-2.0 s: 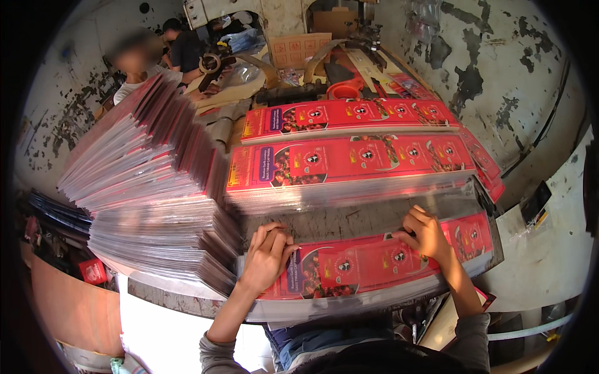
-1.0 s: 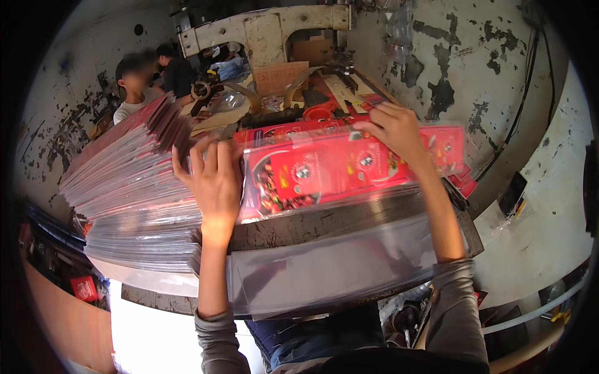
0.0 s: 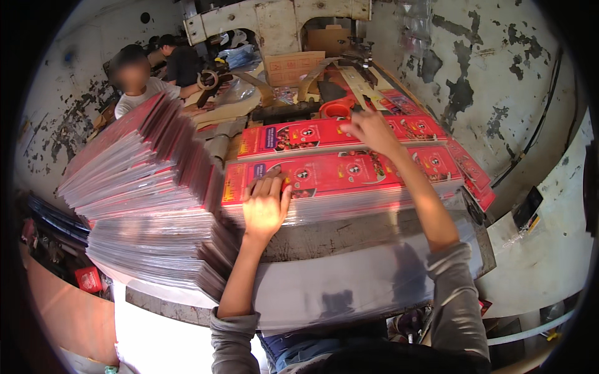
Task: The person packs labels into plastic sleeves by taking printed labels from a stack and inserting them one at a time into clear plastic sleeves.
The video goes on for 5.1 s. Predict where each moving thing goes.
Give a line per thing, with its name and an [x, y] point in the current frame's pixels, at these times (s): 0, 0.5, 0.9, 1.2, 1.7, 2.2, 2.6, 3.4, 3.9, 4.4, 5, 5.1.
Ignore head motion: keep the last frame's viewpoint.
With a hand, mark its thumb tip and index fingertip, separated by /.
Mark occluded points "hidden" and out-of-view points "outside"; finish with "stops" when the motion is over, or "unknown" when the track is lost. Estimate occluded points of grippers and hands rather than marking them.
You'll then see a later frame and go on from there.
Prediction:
red printed oyster sauce label: [335, 132] [336, 134] [336, 126] [346, 117] [405, 247] [429, 237] [371, 227] [169, 229] [366, 224] [377, 191] [335, 236] [324, 268]
clear plastic sleeve: [356, 282] [356, 282] [356, 282] [356, 282] [356, 282] [356, 282] [365, 282] [358, 284] [361, 281] [367, 282] [369, 276] [370, 278]
left hand: [287, 188]/[280, 177] [284, 188]/[280, 179] [284, 186]/[282, 179] [284, 184]/[283, 176] [286, 181]/[279, 175] [304, 279]/[288, 258] [295, 275]/[294, 259] [288, 273]/[285, 269] [281, 262]/[270, 264] [296, 279]/[280, 271] [308, 281]/[299, 275] [308, 281]/[299, 277]
right hand: [340, 131]/[354, 126] [338, 124]/[352, 121] [342, 113]/[358, 104] [356, 103]/[376, 98] [427, 236]/[449, 228] [453, 227]/[468, 228] [406, 205]/[422, 203] [201, 201]/[225, 196] [386, 196]/[402, 196] [405, 166]/[417, 171] [338, 158]/[363, 154] [313, 224]/[344, 199]

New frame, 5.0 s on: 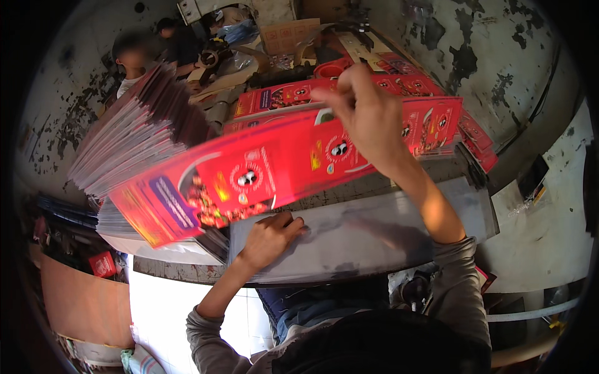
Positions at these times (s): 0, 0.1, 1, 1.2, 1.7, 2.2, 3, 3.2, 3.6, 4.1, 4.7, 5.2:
red printed oyster sauce label: [304, 159] [297, 195] [138, 53] [142, 101] [358, 176] [375, 179] [376, 175] [378, 173] [370, 187] [370, 187] [369, 183] [377, 187]
clear plastic sleeve: [365, 229] [367, 232] [368, 234] [365, 235] [357, 236] [355, 235] [355, 232] [356, 232] [353, 238] [352, 239] [352, 236] [355, 235]
left hand: [304, 234]/[296, 228] [305, 235]/[296, 230] [302, 238]/[310, 233] [301, 235]/[307, 230] [279, 217]/[270, 217] [268, 223]/[260, 221] [251, 212]/[257, 209] [253, 212]/[260, 208] [246, 211]/[255, 205] [249, 211]/[260, 213] [255, 212]/[265, 213] [258, 214]/[269, 220]
right hand: [315, 95]/[344, 94] [294, 161]/[326, 137] [168, 48]/[211, 35] [173, 90]/[212, 75] [359, 167]/[376, 152] [382, 171]/[397, 156] [382, 167]/[403, 153] [383, 165]/[405, 151] [360, 187]/[373, 162] [324, 179]/[339, 152] [328, 181]/[347, 157] [334, 187]/[351, 160]

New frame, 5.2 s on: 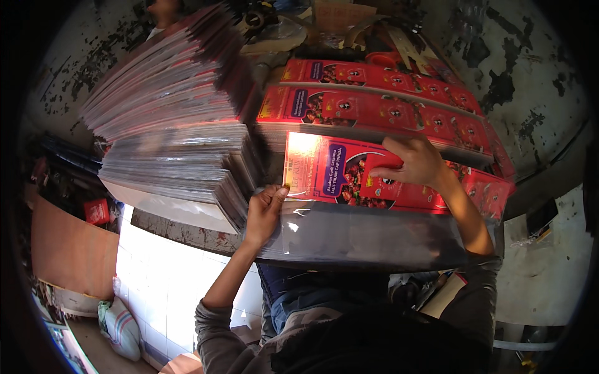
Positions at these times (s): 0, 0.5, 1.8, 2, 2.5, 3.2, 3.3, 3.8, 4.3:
red printed oyster sauce label: [414, 185] [402, 205] [390, 220] [391, 218] [391, 218] [393, 191] [399, 149] [374, 121] [374, 119]
clear plastic sleeve: [384, 228] [382, 231] [387, 227] [388, 224] [389, 222] [391, 192] [397, 150] [374, 121] [374, 119]
left hand: [285, 188]/[293, 196] [272, 181]/[284, 186] [313, 210]/[310, 182] [313, 204]/[309, 184] [309, 192]/[302, 187] [299, 156]/[288, 158] [298, 110]/[288, 105] [339, 134]/[326, 104] [340, 135]/[328, 102]
right hand: [372, 176]/[393, 153] [359, 199]/[371, 174] [409, 216]/[427, 190] [410, 215]/[428, 189] [415, 207]/[430, 193] [437, 167]/[445, 165] [442, 124]/[447, 123] [381, 131]/[386, 111] [385, 82]/[390, 70]

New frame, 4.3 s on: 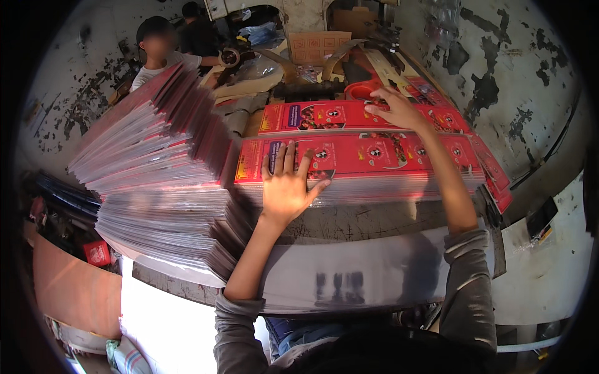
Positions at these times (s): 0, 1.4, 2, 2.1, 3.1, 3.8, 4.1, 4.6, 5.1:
red printed oyster sauce label: [360, 115] [432, 161] [379, 185] [371, 173] [248, 163] [420, 171] [329, 79] [215, 59] [232, 33]
left hand: [323, 181]/[307, 149] [326, 215]/[312, 185] [300, 255]/[302, 249] [298, 255]/[304, 251] [291, 245]/[291, 248] [297, 254]/[301, 251] [305, 264]/[313, 265] [311, 264]/[317, 268] [315, 264]/[322, 264]
right hand: [364, 115]/[369, 100] [461, 143]/[474, 148] [414, 164]/[432, 163] [406, 157]/[424, 152] [280, 148]/[302, 138] [440, 161]/[451, 157] [372, 77]/[386, 82] [263, 41]/[282, 60] [283, 13]/[293, 33]

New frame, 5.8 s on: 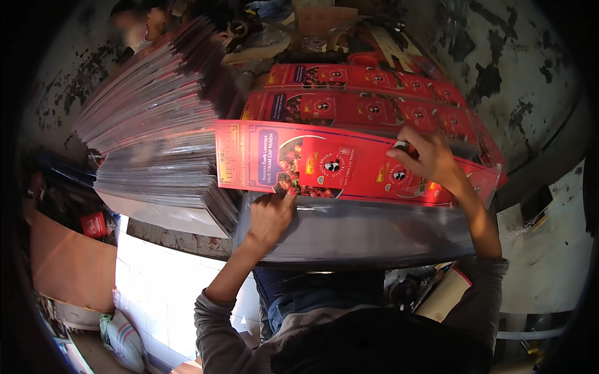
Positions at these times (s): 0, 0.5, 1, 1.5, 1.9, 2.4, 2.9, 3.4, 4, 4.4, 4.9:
red printed oyster sauce label: [373, 169] [388, 174] [389, 170] [393, 169] [386, 173] [378, 181] [393, 179] [390, 188] [378, 189] [380, 191] [380, 200]
clear plastic sleeve: [365, 230] [368, 227] [367, 217] [365, 221] [365, 220] [366, 226] [366, 221] [367, 223] [374, 208] [375, 206] [375, 211]
left hand: [289, 197]/[294, 187] [276, 198]/[267, 192] [262, 179]/[260, 173] [264, 182]/[271, 182] [261, 182]/[268, 179] [266, 184]/[275, 184] [266, 179]/[275, 183] [258, 182]/[263, 181] [309, 196]/[299, 160] [305, 196]/[299, 163] [302, 193]/[295, 168]
right hand: [387, 151]/[401, 143] [400, 162]/[414, 154] [401, 161]/[414, 154] [405, 159]/[417, 152] [387, 165]/[404, 150] [322, 148]/[342, 137] [338, 153]/[357, 138] [352, 187]/[360, 152] [442, 196]/[453, 171] [443, 196]/[454, 172] [444, 194]/[454, 176]

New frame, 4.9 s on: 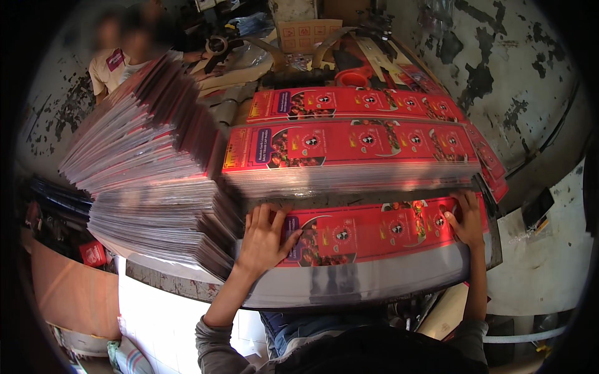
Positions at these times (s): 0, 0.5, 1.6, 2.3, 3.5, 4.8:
left hand: [296, 232]/[287, 207] [295, 233]/[287, 212] [297, 233]/[288, 213] [297, 232]/[289, 213] [295, 228]/[287, 214] [295, 250]/[285, 220]

